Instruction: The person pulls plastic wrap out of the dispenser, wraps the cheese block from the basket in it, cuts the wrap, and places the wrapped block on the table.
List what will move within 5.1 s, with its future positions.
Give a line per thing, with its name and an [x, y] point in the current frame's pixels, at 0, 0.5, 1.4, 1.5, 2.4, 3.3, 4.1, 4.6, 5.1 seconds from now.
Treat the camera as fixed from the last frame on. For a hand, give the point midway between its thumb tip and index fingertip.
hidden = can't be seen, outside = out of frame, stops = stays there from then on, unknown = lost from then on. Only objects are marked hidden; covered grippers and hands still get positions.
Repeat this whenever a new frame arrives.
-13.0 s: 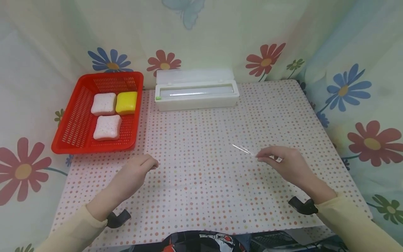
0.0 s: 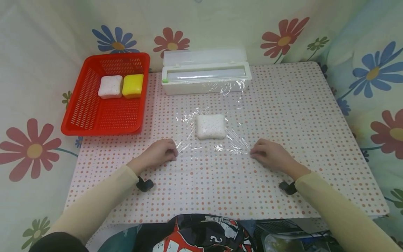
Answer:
clear plastic wrap sheet: [211, 126] [211, 125] [211, 119] stops
left hand: [185, 159] [184, 153] [182, 131] [182, 130] [183, 128] [185, 129] [183, 130] [186, 130] [212, 133]
right hand: [260, 156] [262, 153] [263, 131] [263, 129] [260, 125] [256, 126] [258, 128] [259, 125] [230, 133]

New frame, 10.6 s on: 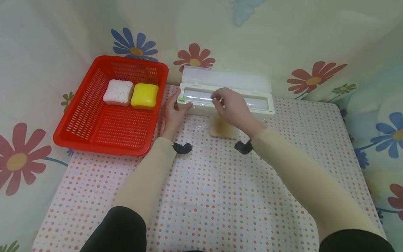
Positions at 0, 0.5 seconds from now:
right hand: [222, 100] [186, 100]

